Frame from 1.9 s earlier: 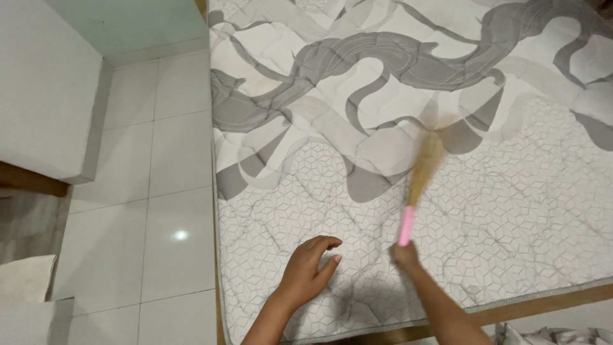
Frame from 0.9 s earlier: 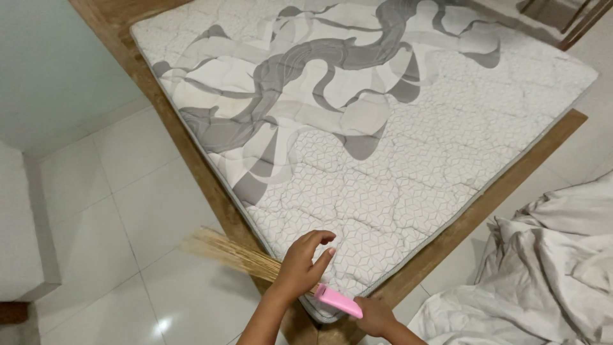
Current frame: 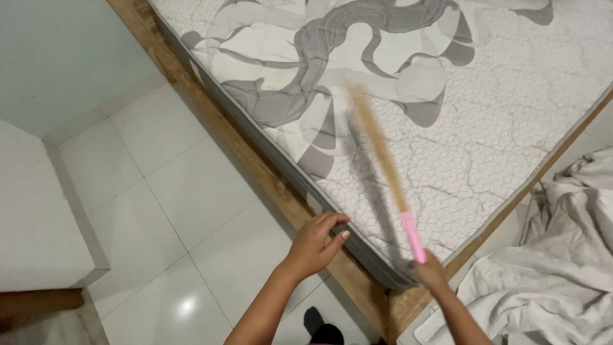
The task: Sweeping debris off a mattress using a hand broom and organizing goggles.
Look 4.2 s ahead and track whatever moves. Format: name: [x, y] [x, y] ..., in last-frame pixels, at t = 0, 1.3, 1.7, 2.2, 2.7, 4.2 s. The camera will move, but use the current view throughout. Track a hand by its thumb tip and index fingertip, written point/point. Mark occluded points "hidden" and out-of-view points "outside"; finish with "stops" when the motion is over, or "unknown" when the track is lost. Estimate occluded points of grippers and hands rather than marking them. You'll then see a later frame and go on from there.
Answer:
straw hand broom with pink handle: [390, 176] [230, 155] [427, 110] [301, 96] [260, 116] [427, 83]
left hand: [347, 235]/[347, 222] [244, 102]/[247, 94] [229, 82]/[234, 78] [211, 63]/[219, 60] [206, 53]/[211, 50] [194, 38]/[199, 35]
right hand: [412, 263]/[412, 254] [290, 198]/[289, 192] [376, 149]/[376, 151] [308, 158]/[311, 154] [274, 162]/[280, 162] [369, 124]/[372, 124]

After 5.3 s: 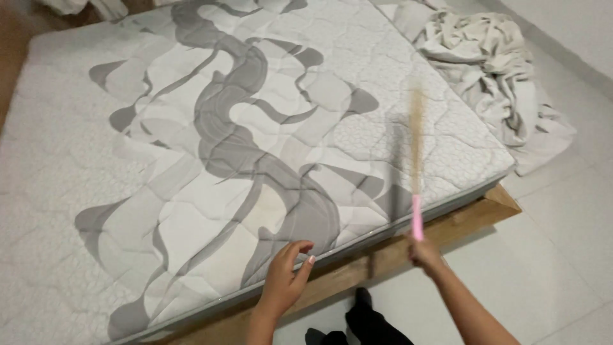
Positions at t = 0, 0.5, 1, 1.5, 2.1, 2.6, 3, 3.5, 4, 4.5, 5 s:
straw hand broom with pink handle: [417, 168] [464, 194] [331, 195] [448, 97] [472, 72] [372, 137] [412, 70] [412, 36] [357, 115] [316, 63] [294, 38]
left hand: [313, 259]/[311, 246] [413, 211]/[411, 202] [444, 163]/[441, 155] [421, 111]/[418, 108] [434, 89]/[428, 86] [456, 89]/[449, 85] [450, 94]/[442, 91] [441, 58]/[433, 56] [415, 19]/[407, 21] [371, 22]/[365, 23] [332, 1]/[325, 3]
right hand: [406, 233]/[411, 244] [478, 254]/[480, 258] [405, 236]/[392, 224] [452, 157]/[452, 160] [455, 114]/[460, 114] [436, 149]/[426, 146] [438, 120]/[438, 122] [420, 73]/[420, 77] [408, 91]/[405, 93] [363, 65]/[358, 69] [325, 43]/[325, 44]

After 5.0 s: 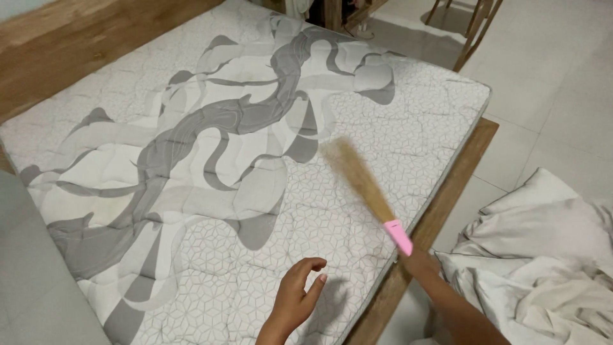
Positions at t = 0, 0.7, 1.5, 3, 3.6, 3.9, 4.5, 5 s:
straw hand broom with pink handle: [375, 201] [302, 200] [382, 115] [187, 215] [171, 314] [199, 295] [289, 223] [371, 85]
left hand: [324, 276]/[323, 264] [327, 195]/[323, 189] [402, 124]/[394, 123] [259, 207]/[249, 204] [253, 226]/[238, 223] [259, 210]/[228, 204] [294, 167]/[275, 154] [369, 123]/[355, 111]
right hand: [398, 249]/[406, 246] [357, 223]/[360, 213] [389, 161]/[398, 157] [276, 200]/[266, 195] [250, 279]/[233, 273] [280, 235]/[265, 234] [353, 220]/[337, 210] [396, 119]/[399, 119]

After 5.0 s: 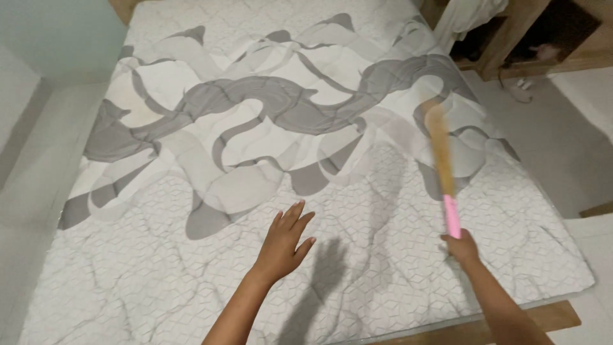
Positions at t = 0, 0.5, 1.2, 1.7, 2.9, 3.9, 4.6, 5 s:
straw hand broom with pink handle: [445, 177] [329, 243] [576, 269] [494, 262] [477, 200] [468, 215] [484, 211] [499, 97]
left hand: [314, 239]/[313, 214] [374, 238]/[374, 214] [428, 230]/[429, 210] [560, 232]/[559, 210] [585, 224]/[571, 207] [585, 177]/[570, 164] [601, 109]/[588, 96] [575, 123]/[565, 112]
right hand: [441, 236]/[448, 238] [380, 311]/[376, 290] [535, 297]/[529, 316] [548, 330]/[551, 320] [549, 250]/[547, 246] [526, 210]/[520, 206] [535, 189]/[524, 179] [521, 127]/[524, 137]

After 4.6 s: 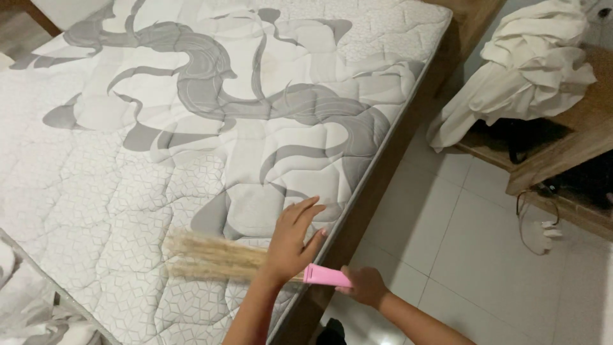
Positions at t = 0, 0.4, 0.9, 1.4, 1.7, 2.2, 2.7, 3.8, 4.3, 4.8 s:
straw hand broom with pink handle: [259, 266] [422, 176] [295, 213] [372, 145] [323, 156] [357, 79] [396, 59] [341, 30] [423, 37] outside
left hand: [323, 230]/[320, 206] [312, 231]/[309, 211] [345, 179]/[344, 159] [386, 118]/[385, 98] [405, 91]/[404, 71] [390, 67]/[383, 52] [366, 60]/[357, 48] [364, 29]/[356, 22] [397, 10]/[394, 1] [423, 8]/outside
right hand: [336, 289]/[345, 273] [416, 223]/[419, 238] [369, 237]/[376, 232] [399, 200]/[403, 200] [389, 173]/[395, 169] [399, 126]/[395, 127] [415, 86]/[425, 99] [372, 59]/[376, 65] [445, 70]/[452, 74] [470, 65]/[465, 71]

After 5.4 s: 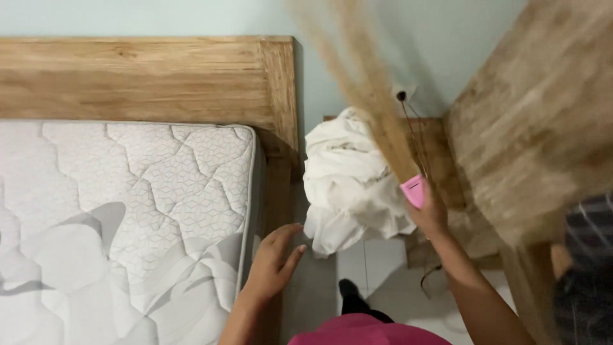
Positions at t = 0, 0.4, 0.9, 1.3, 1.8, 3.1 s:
straw hand broom with pink handle: [380, 120] [356, 158] [352, 163] hidden hidden hidden
left hand: [302, 246]/[299, 226] [334, 241]/[328, 226] [302, 286]/[291, 271] outside outside unknown
right hand: [408, 197]/[427, 174] [404, 209]/[396, 184] [375, 213]/[370, 185] [253, 301]/[235, 277] outside unknown

